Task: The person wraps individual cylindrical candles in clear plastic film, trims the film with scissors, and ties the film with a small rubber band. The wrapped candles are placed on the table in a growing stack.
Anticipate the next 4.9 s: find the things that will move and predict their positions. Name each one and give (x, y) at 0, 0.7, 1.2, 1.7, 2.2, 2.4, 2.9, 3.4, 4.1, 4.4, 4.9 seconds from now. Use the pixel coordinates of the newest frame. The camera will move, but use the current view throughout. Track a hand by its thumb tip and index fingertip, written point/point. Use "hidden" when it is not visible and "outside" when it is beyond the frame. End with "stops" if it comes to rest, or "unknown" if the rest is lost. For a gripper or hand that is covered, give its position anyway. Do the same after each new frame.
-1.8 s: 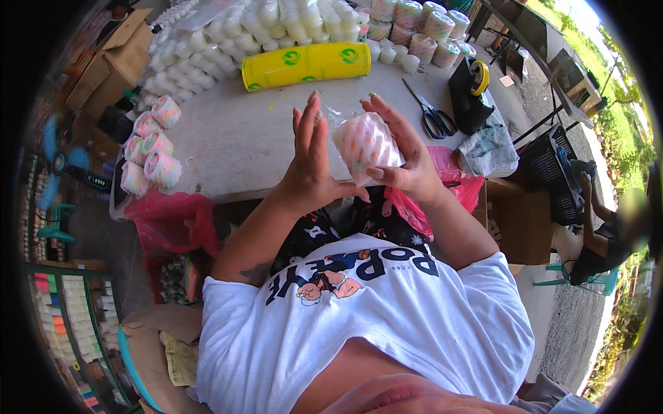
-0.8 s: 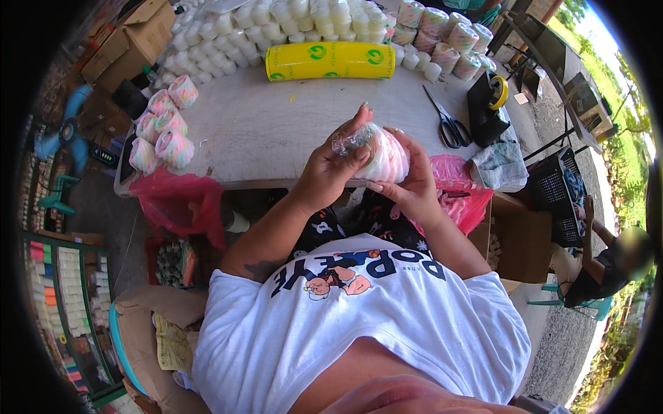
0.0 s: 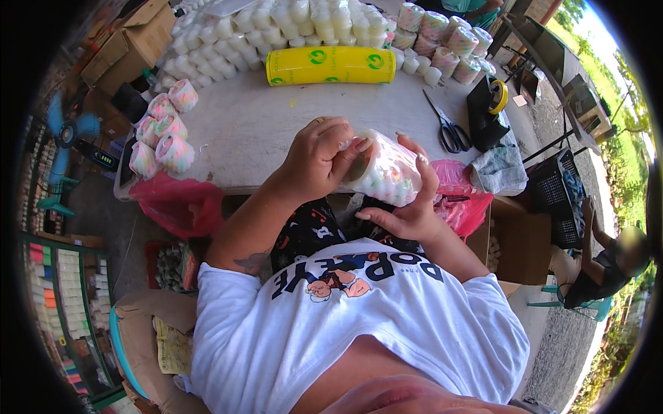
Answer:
pastel striped cylindrical candle: (383, 169) (380, 182) (389, 172) (381, 169) (377, 148) (377, 146) (380, 143) (377, 145) (365, 138) (362, 140) (368, 139)
left hand: (363, 148)/(346, 149) (373, 166)/(355, 162) (371, 169)/(358, 160) (374, 148)/(360, 147) (377, 135)/(363, 137) (371, 136)/(363, 135) (376, 140)/(376, 134) (378, 131)/(382, 128) (350, 121)/(349, 116) (342, 120)/(341, 118) (351, 119)/(345, 120)
right hand: (422, 217)/(399, 148) (444, 148)/(369, 153) (433, 146)/(370, 157) (417, 153)/(352, 166) (363, 170)/(383, 123) (374, 169)/(376, 122) (380, 167)/(373, 123) (381, 166)/(371, 126) (507, 112)/(504, 119) (506, 113)/(503, 113) (501, 137)/(500, 136)

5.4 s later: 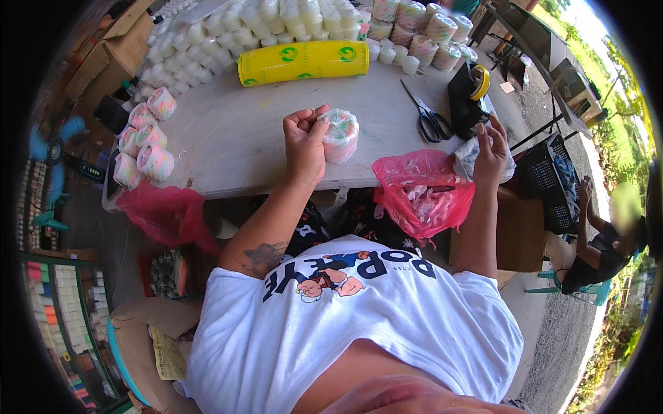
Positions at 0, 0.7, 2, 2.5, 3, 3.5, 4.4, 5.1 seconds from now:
pastel striped cylindrical candle: (339, 136) (347, 137) (472, 39) (465, 40) stops
yellow roll of cling film: (304, 61) (304, 61) (304, 61) (304, 61) (304, 61) (309, 60) (309, 78) (313, 84)
left hand: (324, 118)/(310, 111) (333, 118)/(318, 104) (353, 149)/(342, 117) (350, 146)/(345, 127) (210, 108)/(191, 95) (255, 59)/(245, 66) (348, 72)/(346, 62) (308, 71)/(308, 67)
right hand: (477, 129)/(474, 127) (342, 125)/(351, 106) (467, 39)/(482, 22) (463, 39)/(470, 18) (304, 189)/(286, 157) (365, 58)/(382, 48) (369, 61)/(368, 58) (375, 59)/(375, 55)

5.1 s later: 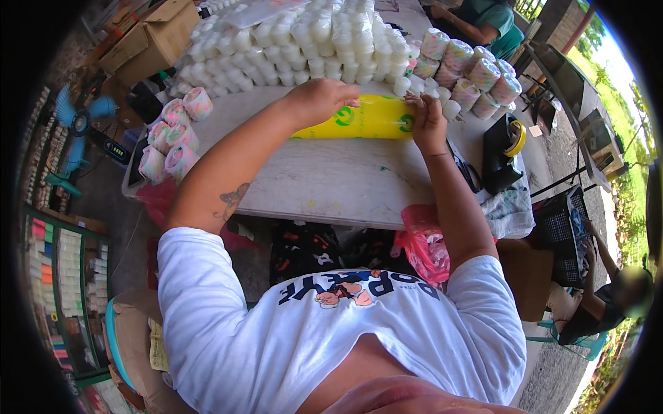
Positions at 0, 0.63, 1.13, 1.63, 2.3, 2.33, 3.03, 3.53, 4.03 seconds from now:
yellow roll of cling film: (353, 117) (354, 116) (355, 113) (348, 98) (346, 116) (349, 118) (344, 164) (358, 133) (348, 138)
left hand: (350, 105)/(351, 100) (325, 101)/(328, 97) (320, 99)/(320, 92) (298, 47)/(295, 46) (282, 96)/(280, 90) (282, 107)/(280, 100) (356, 248)/(362, 231) (364, 233)/(386, 225) (373, 238)/(382, 224)
right hand: (417, 101)/(417, 97) (422, 100)/(422, 97) (425, 99)/(425, 95) (418, 48)/(414, 54) (442, 116)/(436, 113) (441, 129)/(436, 126) (383, 244)/(378, 222) (269, 157)/(281, 115) (180, 184)/(200, 140)

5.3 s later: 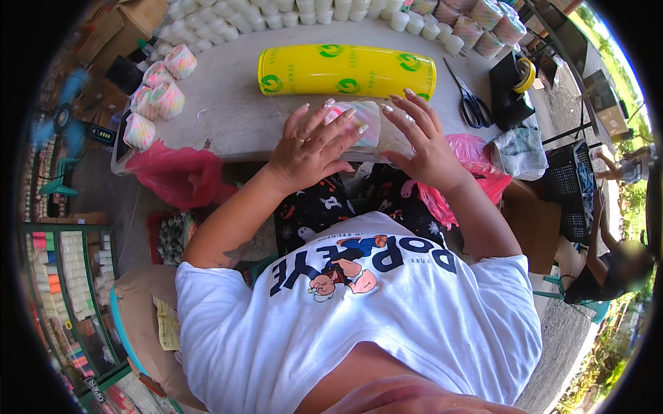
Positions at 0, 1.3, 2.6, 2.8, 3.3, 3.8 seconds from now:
left hand: (347, 164)/(364, 132) (300, 162)/(306, 128) (286, 159)/(280, 152) (188, 413)/outside (211, 386)/(225, 375) (296, 153)/(295, 142)
right hand: (387, 155)/(380, 119) (363, 96)/(365, 91) (363, 95)/(365, 92) (359, 96)/(361, 91) (357, 95)/(357, 91) (361, 92)/(363, 89)

